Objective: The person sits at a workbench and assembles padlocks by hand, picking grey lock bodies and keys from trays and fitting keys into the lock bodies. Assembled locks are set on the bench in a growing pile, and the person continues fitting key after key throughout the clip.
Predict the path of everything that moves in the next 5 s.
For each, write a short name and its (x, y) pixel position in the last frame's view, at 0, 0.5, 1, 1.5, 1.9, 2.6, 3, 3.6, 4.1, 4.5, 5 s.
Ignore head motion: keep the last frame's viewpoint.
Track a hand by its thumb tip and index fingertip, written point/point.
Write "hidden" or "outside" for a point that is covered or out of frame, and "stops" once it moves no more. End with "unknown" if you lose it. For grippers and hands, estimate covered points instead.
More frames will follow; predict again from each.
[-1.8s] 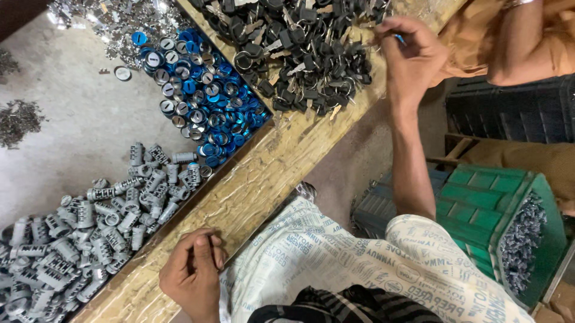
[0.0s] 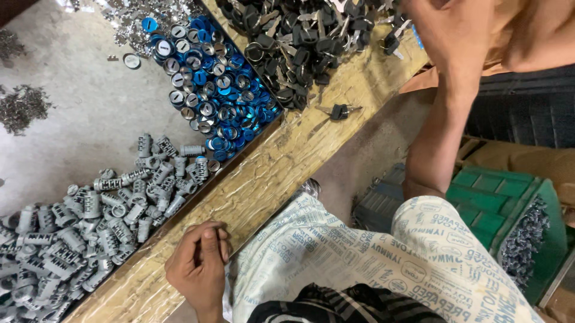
large bunch of black-headed keys: hidden hidden (404, 9) (472, 48) (283, 211) (238, 205) (243, 199) stops
small bunch of black-headed keys: (339, 111) (339, 111) (339, 111) (339, 111) (339, 111) (336, 115) (355, 104) (391, 83) (312, 125) stops
pair of black-headed keys on a ring: hidden (375, 89) (375, 89) (375, 89) (375, 89) (375, 89) (375, 89) (375, 89) (375, 89) (375, 89) (372, 64)
left hand: (210, 227)/(217, 226) (209, 226)/(216, 224) (207, 223)/(215, 222) (230, 219)/(219, 206) (280, 225)/(251, 196) (217, 235)/(199, 213) (219, 221)/(204, 205) stops

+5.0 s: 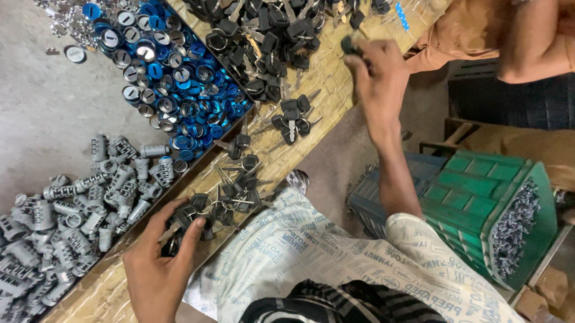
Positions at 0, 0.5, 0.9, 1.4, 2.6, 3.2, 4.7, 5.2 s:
large bunch of black-headed keys: (221, 197) (199, 219) (199, 193) stops
pair of black-headed keys on a ring: (354, 48) (231, 192) hidden hidden hidden hidden hidden hidden
left hand: (200, 220)/(179, 200) (177, 259)/(153, 239) (126, 256)/(114, 256) (142, 250)/(143, 253) (154, 225)/(159, 215) (150, 227)/(143, 220) (181, 227)/(185, 224) (154, 222)/(162, 223)
right hand: (349, 53)/(359, 31) (230, 211)/(206, 204) (192, 93)/(174, 77) (85, 13)/(83, 9) (95, 100)/(87, 94) (48, 53)/(26, 60) (203, 207)/(199, 204) (60, 152)/(46, 151)

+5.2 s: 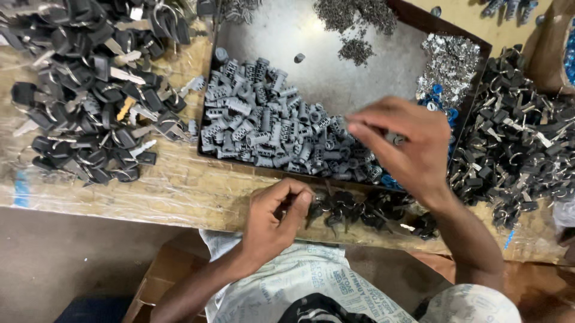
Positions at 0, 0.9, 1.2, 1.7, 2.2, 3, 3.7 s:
grey lock cylinder: hidden hidden hidden hidden hidden (367, 138) (341, 221)
left hand: (308, 195)/(308, 200) (307, 194)/(305, 195) (276, 195)/(279, 198) (270, 215)/(278, 217) (293, 222)/(296, 218) (296, 209)/(297, 211) (330, 213)/(332, 221)
right hand: (353, 124)/(351, 117) (299, 28)/(298, 21) (298, 66)/(309, 52) (316, 238)/(332, 221) (329, 239)/(331, 222) (375, 141)/(374, 119) (335, 226)/(346, 209)

